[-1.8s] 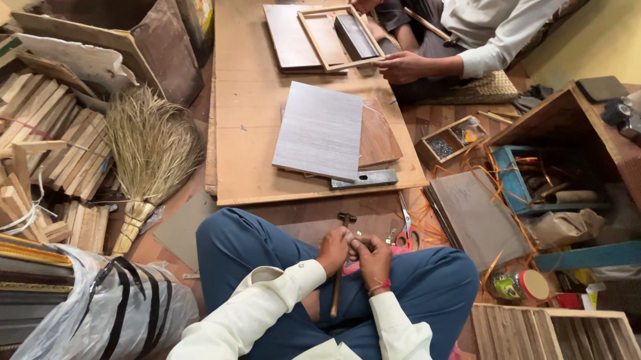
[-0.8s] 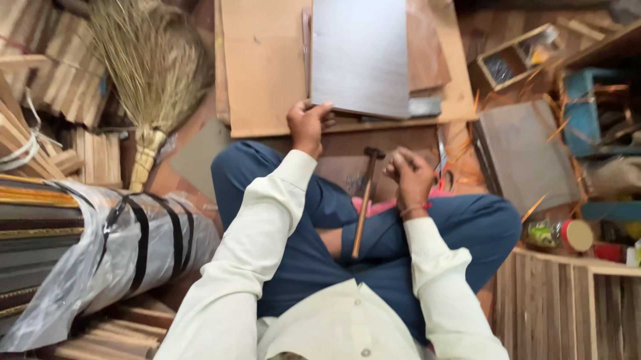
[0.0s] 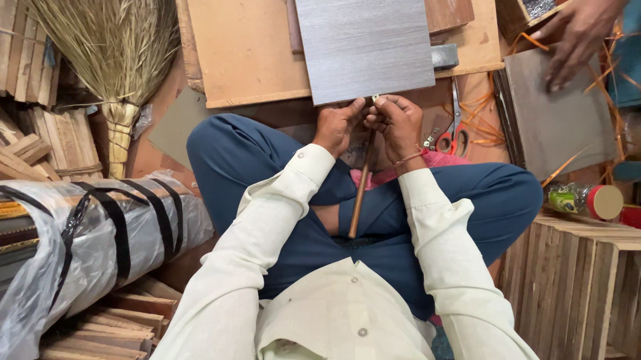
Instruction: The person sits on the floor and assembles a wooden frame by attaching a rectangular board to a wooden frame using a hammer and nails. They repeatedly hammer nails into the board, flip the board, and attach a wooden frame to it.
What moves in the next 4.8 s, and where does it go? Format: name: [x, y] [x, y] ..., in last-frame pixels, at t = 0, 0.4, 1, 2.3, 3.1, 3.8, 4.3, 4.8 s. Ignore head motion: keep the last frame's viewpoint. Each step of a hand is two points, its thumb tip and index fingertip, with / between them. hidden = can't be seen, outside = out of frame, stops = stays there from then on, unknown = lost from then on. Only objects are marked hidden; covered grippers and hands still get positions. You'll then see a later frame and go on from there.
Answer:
grey wood-grain board: [365, 40] [364, 45] [362, 45] [367, 46] [366, 42] [376, 12] outside outside
wooden-handled hammer: [364, 175] [364, 175] [364, 175] [364, 175] [364, 175] [364, 175] [378, 154] [379, 152]
left hand: [358, 101]/[362, 99] [357, 102]/[362, 100] [355, 100]/[360, 98] [362, 103]/[364, 101] [332, 97]/[328, 93] [320, 52]/[308, 50] [358, 134]/[359, 131] [362, 133]/[364, 130]
right hand: [382, 99]/[378, 100] [380, 101]/[376, 103] [379, 101]/[374, 103] [380, 102]/[377, 104] [418, 101]/[424, 95] [375, 142]/[386, 134] [372, 134]/[387, 115] [372, 128]/[384, 114]

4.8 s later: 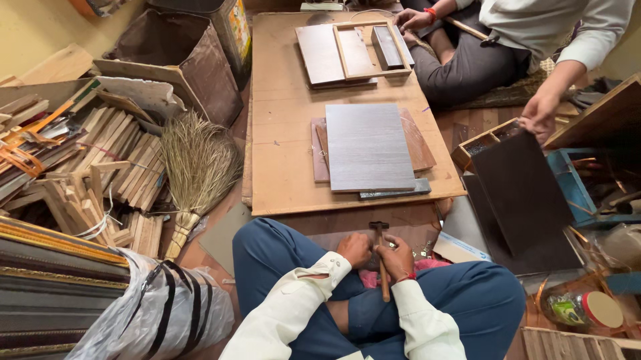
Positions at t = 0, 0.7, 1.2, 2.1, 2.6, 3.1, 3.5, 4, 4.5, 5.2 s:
grey wood-grain board: [369, 147] [369, 147] [368, 147] [370, 152] [370, 155] [372, 157] [374, 161] [373, 154] [370, 149] [385, 174]
wooden-handled hammer: [383, 261] [392, 263] [392, 247] [398, 232] [392, 220] [407, 197] [405, 188] [385, 221] [396, 262] [371, 259]
left hand: [369, 250]/[371, 248] [361, 222]/[366, 215] [369, 184]/[374, 185] [371, 188]/[375, 189] [373, 188]/[375, 189] [363, 186]/[368, 186] [367, 186]/[370, 186] [368, 185]/[370, 184] [338, 188]/[331, 189] [309, 168]/[311, 171]
right hand: [378, 246]/[388, 236] [389, 254]/[399, 236] [392, 246]/[400, 231] [403, 266]/[399, 265] [403, 257]/[407, 244] [418, 255]/[423, 237] [420, 252]/[423, 235] [404, 256]/[405, 253] [406, 275]/[396, 272] [419, 216]/[408, 215]

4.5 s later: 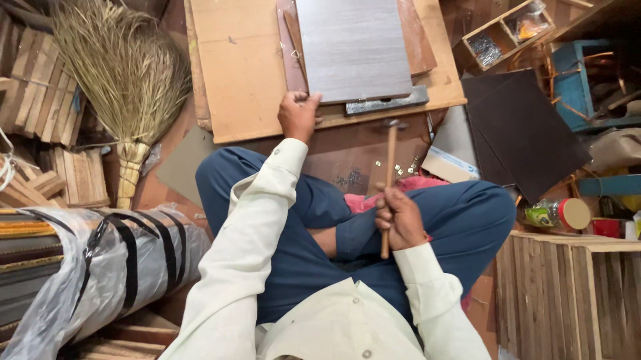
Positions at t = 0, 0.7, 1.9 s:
grey wood-grain board: [354, 42] [374, 77] [354, 86]
wooden-handled hammer: [389, 187] [368, 196] [368, 196]
left hand: [315, 96]/[307, 97] [278, 71]/[281, 75] [320, 129]/[321, 126]
right hand: [391, 191]/[381, 188] [413, 129]/[399, 128] [364, 184]/[379, 160]

